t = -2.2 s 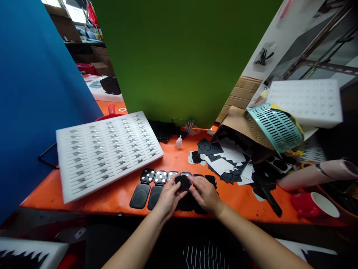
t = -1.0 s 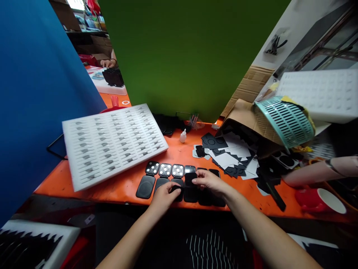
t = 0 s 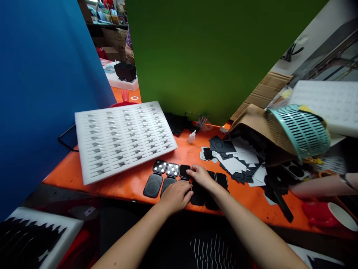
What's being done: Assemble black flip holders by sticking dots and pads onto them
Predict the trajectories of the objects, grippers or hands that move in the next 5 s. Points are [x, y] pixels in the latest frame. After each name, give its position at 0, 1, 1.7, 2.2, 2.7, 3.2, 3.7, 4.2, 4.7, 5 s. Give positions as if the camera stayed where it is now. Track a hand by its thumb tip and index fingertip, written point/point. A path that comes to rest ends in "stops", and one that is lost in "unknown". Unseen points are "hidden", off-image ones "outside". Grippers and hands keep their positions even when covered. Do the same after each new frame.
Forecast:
black square pad: hidden hidden hidden hidden [184, 177] [172, 170] stops
left hand: [192, 193]/[194, 190] [191, 193]/[193, 190] [191, 193]/[192, 192] [192, 192]/[192, 194] [175, 195]/[178, 184] stops
right hand: [187, 171]/[189, 174] [186, 170]/[191, 175] [188, 178]/[183, 175] [194, 176]/[191, 181] [189, 178]/[191, 180] [175, 168]/[177, 171] [175, 168]/[176, 172] [174, 168]/[177, 171] [171, 167]/[178, 167] [170, 176]/[169, 172]

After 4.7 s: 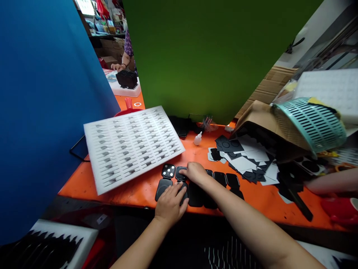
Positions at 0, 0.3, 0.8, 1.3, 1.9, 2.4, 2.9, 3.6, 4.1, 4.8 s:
black flip holder: [166, 182] [166, 182] [166, 182] [166, 182] [167, 181] [165, 195] [260, 234] [262, 224] stops
black square pad: hidden hidden hidden [215, 152] [213, 157] [237, 174] [283, 194] [263, 206] [259, 206] [258, 205]
left hand: [186, 199]/[187, 187] [185, 199]/[186, 188] [186, 200]/[188, 188] [169, 188]/[170, 181] [170, 188]/[165, 175] [171, 194]/[171, 188] [269, 234]/[269, 230] [270, 219]/[272, 226] stops
right hand: [181, 170]/[188, 170] [181, 180]/[180, 176] [182, 178]/[179, 176] [217, 155]/[212, 147] [215, 153]/[215, 153] [240, 174]/[241, 174] [289, 198]/[289, 199] [268, 206]/[267, 210] [266, 205]/[263, 208] [263, 204]/[264, 209]

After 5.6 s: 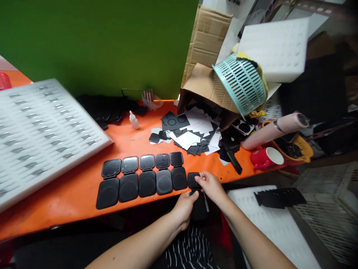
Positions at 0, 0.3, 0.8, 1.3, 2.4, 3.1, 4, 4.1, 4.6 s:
black flip holder: [197, 195] [196, 195] [197, 199] [176, 194] [51, 217] [76, 194] [73, 195] stops
black flip holder: [110, 182] [110, 182] [110, 182] [110, 182] [104, 194] [90, 194] stops
black flip holder: [129, 177] [129, 177] [129, 177] [129, 177] [129, 177] [125, 182] [117, 193] [115, 187] [115, 187]
black flip holder: [148, 173] [148, 173] [148, 173] [148, 173] [148, 173] [148, 173] [148, 173] [146, 179] [147, 185]
black square pad: [111, 168] [111, 168] [111, 168] [111, 168] [109, 178] hidden hidden hidden hidden
black square pad: [194, 180] [194, 180] [195, 183] [180, 188] hidden hidden hidden hidden hidden
left hand: [201, 191]/[204, 194] [200, 191]/[202, 195] [200, 194]/[205, 198] [164, 210]/[167, 199] [51, 229]/[54, 217] [67, 206]/[61, 193] [106, 203]/[107, 184] [117, 206]/[117, 184] [129, 205]/[128, 180]
right hand: [197, 176]/[201, 181] [192, 178]/[200, 177] [210, 192]/[198, 184] [183, 203]/[175, 200] [101, 226]/[83, 210] [111, 199]/[110, 176] [125, 177]/[125, 159] [131, 191]/[129, 167] [142, 176]/[139, 173]

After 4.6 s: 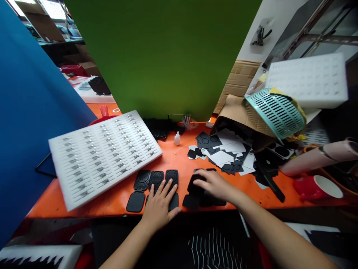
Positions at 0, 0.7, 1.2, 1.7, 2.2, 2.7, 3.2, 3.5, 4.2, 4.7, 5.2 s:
black flip holder: [194, 194] [187, 192] stops
black flip holder: [216, 187] [216, 187] [216, 187] [216, 187] [220, 197] [218, 188] stops
small white glue bottle: [177, 139] [177, 139] [177, 139] [177, 139] [177, 139] [177, 139] [177, 139] [177, 139] [233, 168] [223, 164] [222, 164]
left hand: [178, 208]/[178, 186] [181, 207]/[181, 185] [193, 208]/[192, 184] [193, 207]/[192, 184] [208, 206]/[207, 183] [209, 208]/[207, 184] [209, 208]/[205, 184] [209, 208]/[205, 181] [224, 212]/[223, 189] [229, 208]/[227, 190] [229, 208]/[226, 190]
right hand: [195, 183]/[190, 181] [193, 186]/[191, 172] [216, 194]/[206, 189] [201, 177]/[200, 169] [234, 211]/[220, 198] [214, 174]/[213, 168] [207, 162]/[205, 159] [182, 134]/[174, 138] [232, 162]/[231, 164] [222, 158]/[218, 163] [221, 158]/[217, 164]

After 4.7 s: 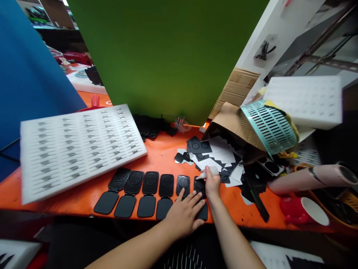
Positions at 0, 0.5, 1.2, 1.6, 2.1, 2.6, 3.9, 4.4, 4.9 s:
small white glue bottle: [209, 173] [208, 172] [208, 173] [219, 181] [216, 181] [207, 178] [193, 168] [193, 168] [191, 171]
right hand: [208, 167]/[204, 171] [206, 166]/[202, 171] [206, 166]/[203, 171] [219, 173]/[214, 176] [213, 175]/[211, 179] [207, 173]/[203, 176] [189, 165]/[187, 168] [189, 165]/[187, 168] [188, 168]/[189, 165]

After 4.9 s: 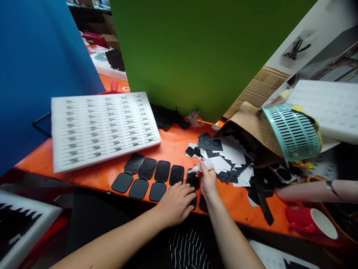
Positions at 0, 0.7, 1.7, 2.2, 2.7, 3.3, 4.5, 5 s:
small white glue bottle: [204, 166] [192, 170] [184, 160] [178, 165] [179, 162] [172, 155] [157, 155] [155, 153]
left hand: [194, 209]/[199, 195] [177, 210]/[183, 191] [175, 210]/[182, 193] [173, 211]/[181, 193] [173, 211]/[181, 193] [173, 212]/[180, 194] [143, 191]/[149, 185] [143, 191]/[148, 185]
right hand: [202, 162]/[202, 159] [186, 168]/[186, 171] [181, 157]/[180, 162] [175, 161]/[173, 166] [175, 158]/[174, 162] [167, 153]/[169, 155] [152, 152]/[154, 155] [150, 150]/[152, 154]

